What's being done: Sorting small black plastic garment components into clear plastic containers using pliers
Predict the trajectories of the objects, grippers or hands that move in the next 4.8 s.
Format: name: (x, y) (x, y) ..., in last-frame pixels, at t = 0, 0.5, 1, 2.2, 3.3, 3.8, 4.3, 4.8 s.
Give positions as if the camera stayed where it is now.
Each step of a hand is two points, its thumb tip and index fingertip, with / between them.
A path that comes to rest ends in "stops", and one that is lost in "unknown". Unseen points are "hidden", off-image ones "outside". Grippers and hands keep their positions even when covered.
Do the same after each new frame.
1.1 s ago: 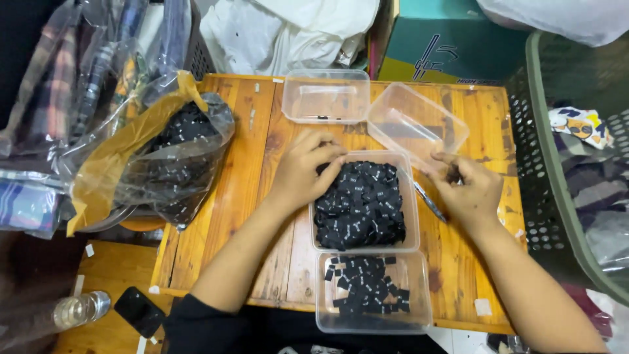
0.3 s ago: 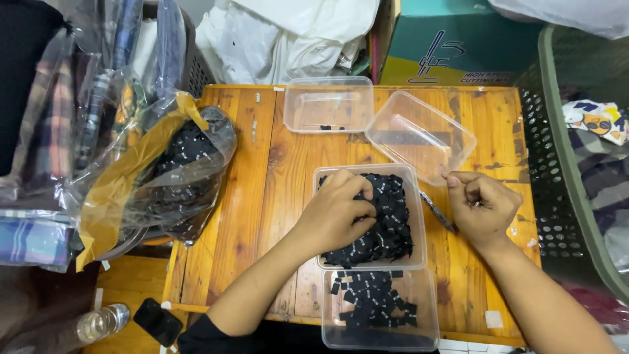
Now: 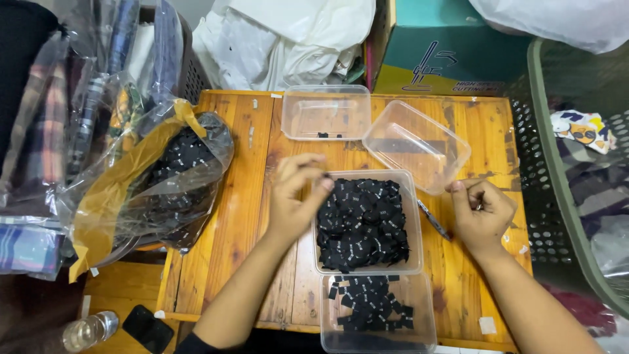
clear plastic container full of black pieces: (367, 222) (367, 222) (367, 222) (366, 231) (341, 255) stops
small metal pliers: (478, 206) (489, 201) (471, 188) (433, 236) (420, 264) (422, 269) (425, 259) (416, 282)
small black garment piece: (326, 176) (300, 161) (302, 156) (341, 193) (383, 247) hidden hidden hidden
left hand: (329, 182)/(329, 180) (305, 166)/(306, 170) (305, 161)/(309, 164) (345, 197)/(346, 193) (379, 253)/(385, 245) (366, 231)/(370, 223) (371, 240)/(373, 230) (376, 252)/(377, 248)
right hand: (460, 182)/(471, 213) (472, 176)/(482, 206) (457, 165)/(463, 194) (402, 220)/(403, 220) (386, 250)/(390, 254) (392, 292)/(398, 263) (384, 259)/(392, 246) (383, 305)/(387, 275)

